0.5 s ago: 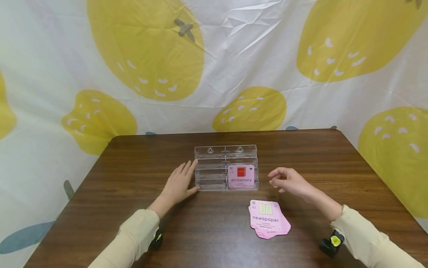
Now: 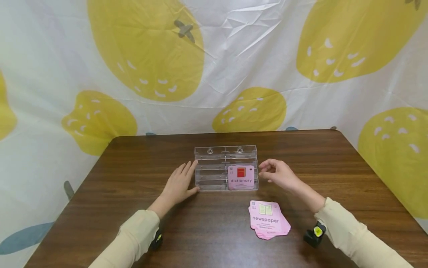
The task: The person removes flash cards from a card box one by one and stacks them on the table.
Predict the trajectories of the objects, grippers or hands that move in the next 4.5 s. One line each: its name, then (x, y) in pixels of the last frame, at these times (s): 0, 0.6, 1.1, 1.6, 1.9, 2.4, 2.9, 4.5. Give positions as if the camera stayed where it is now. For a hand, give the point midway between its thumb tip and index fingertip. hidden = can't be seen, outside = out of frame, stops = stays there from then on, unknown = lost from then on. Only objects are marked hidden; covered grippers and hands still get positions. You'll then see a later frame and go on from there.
pink dictionary flash card: (241, 177) (241, 177) (241, 179) (245, 176) (245, 173) (250, 173) (258, 184) (266, 212)
right hand: (260, 169) (253, 166) (254, 170) (257, 168) (259, 166) (262, 165) (270, 172) (275, 197)

